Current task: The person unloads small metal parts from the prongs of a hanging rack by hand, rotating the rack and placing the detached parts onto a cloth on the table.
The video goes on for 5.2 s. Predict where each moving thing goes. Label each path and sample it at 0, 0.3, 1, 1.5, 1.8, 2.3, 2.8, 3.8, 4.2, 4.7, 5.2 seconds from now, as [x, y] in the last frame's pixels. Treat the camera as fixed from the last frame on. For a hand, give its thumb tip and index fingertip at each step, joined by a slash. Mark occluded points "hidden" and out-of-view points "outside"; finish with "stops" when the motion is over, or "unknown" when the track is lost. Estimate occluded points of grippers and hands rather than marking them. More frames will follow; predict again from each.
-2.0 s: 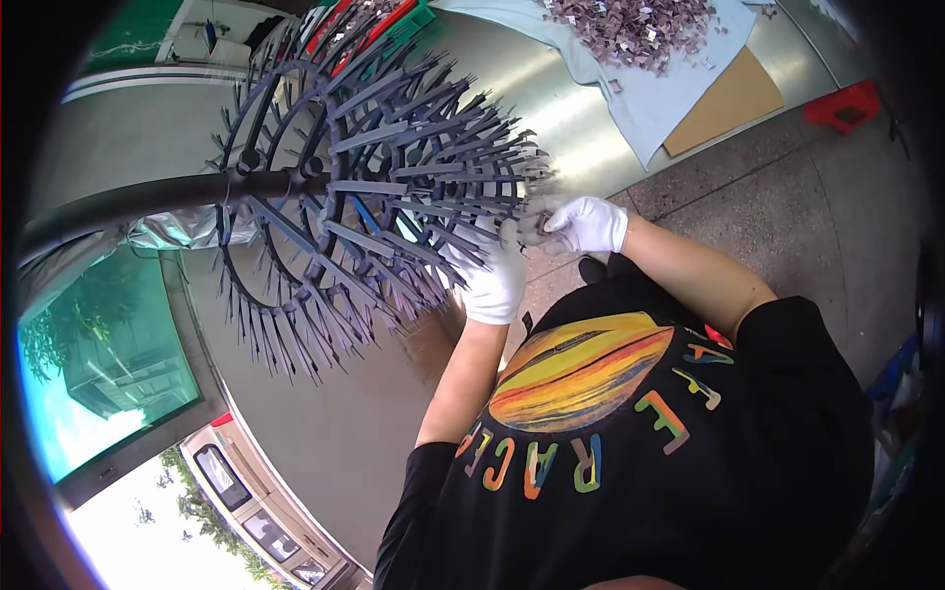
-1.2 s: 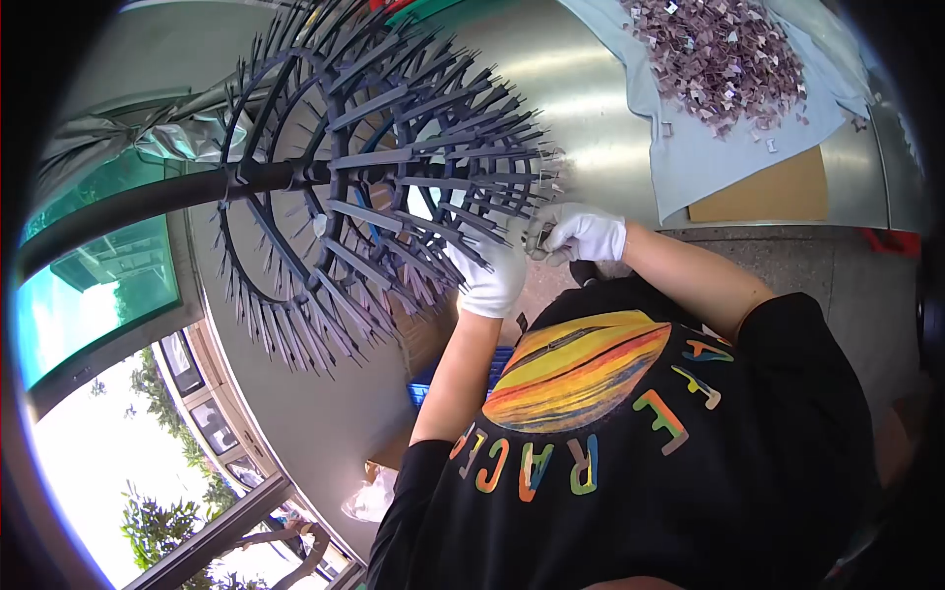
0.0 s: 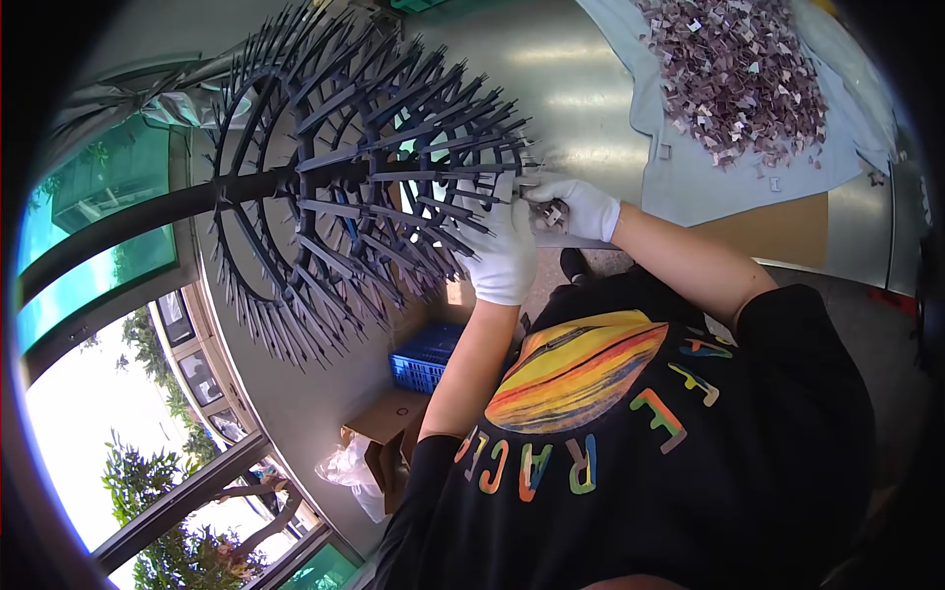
dark round pronged rack: [369, 180] [369, 180] [366, 182] [366, 175] [362, 178] [361, 177] [357, 177] [374, 180] [392, 174] [395, 170] [392, 179]
handful of small metal parts: [551, 214] [553, 207] [559, 182] [658, 16] hidden hidden hidden hidden hidden hidden hidden
handful of small metal parts: hidden hidden hidden hidden hidden [548, 153] [551, 151] hidden hidden [479, 288] [487, 290]
left hand: [513, 205]/[498, 179] [501, 189]/[496, 186] [510, 171]/[497, 168] [514, 178]/[490, 161] [551, 210]/[509, 173] [544, 171]/[506, 148] [533, 172]/[508, 153] [457, 276]/[456, 264] [456, 256]/[462, 245] [468, 250]/[480, 249] [466, 257]/[477, 253]
right hand: [534, 197]/[514, 184] [539, 201]/[520, 197] [534, 172]/[521, 171] [650, 18]/[644, 4] [567, 115]/[562, 110] [518, 138]/[512, 147] [546, 137]/[533, 141] [512, 290]/[507, 278] [458, 277]/[450, 267] [479, 272]/[472, 262] [489, 281]/[477, 267]

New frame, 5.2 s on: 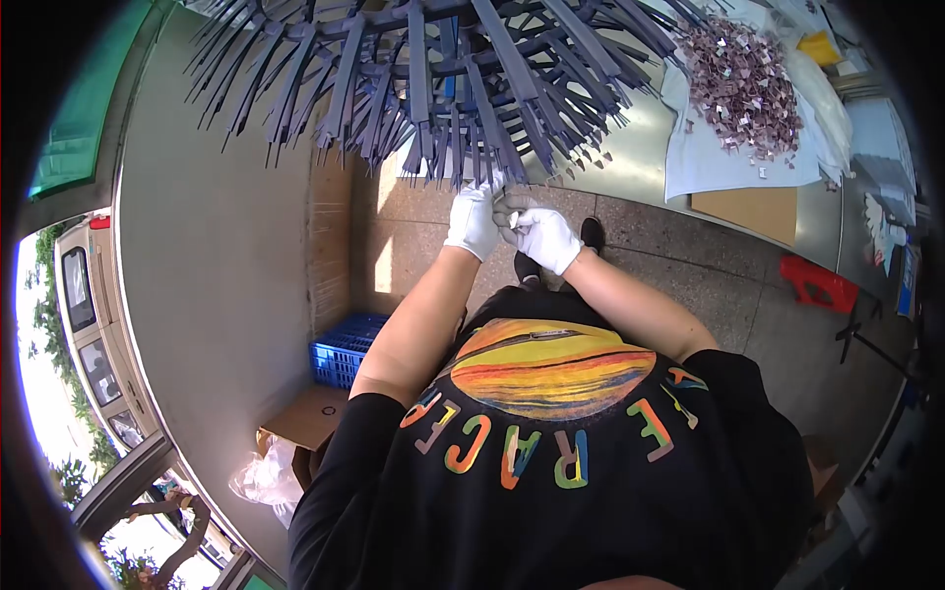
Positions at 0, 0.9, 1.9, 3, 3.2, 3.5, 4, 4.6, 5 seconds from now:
dark round pronged rack: [436, 71] [429, 70] [417, 85] [417, 80] [410, 83] [408, 81] [420, 72] [443, 22] [445, 14]
handful of small metal parts: [515, 224] [563, 206] [590, 181] [608, 170] [620, 168] [678, 51] hidden hidden hidden
left hand: [501, 179]/[510, 179] [536, 173]/[548, 171] [550, 155]/[567, 159] [575, 131]/[584, 135] [568, 142]/[575, 140] [583, 150]/[588, 138] [582, 128]/[591, 127] [589, 118]/[587, 118] [585, 120]/[594, 123]
right hand: [520, 213]/[506, 196] [562, 184]/[548, 175] [587, 175]/[570, 169] [594, 156]/[584, 147] [609, 155]/[596, 148] [673, 47]/[657, 38] [660, 64]/[648, 58] [596, 121]/[576, 130] [606, 140]/[580, 131]

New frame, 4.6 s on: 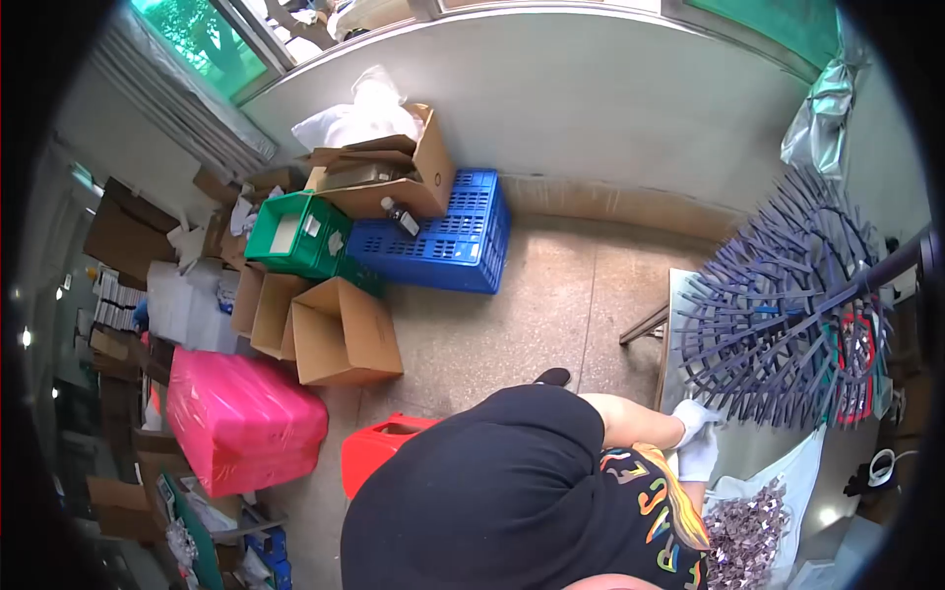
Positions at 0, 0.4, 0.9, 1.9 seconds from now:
dark round pronged rack: [783, 310] [787, 311] [754, 289] [750, 292]
handful of small metal parts: hidden hidden [696, 438] [779, 510]
left hand: [717, 416]/[715, 416] [714, 414]/[711, 422] [711, 408]/[712, 413] [689, 444]/[700, 422]
right hand: [712, 424]/[704, 409] [701, 431]/[705, 412] [708, 436]/[712, 420] [782, 505]/[788, 498]

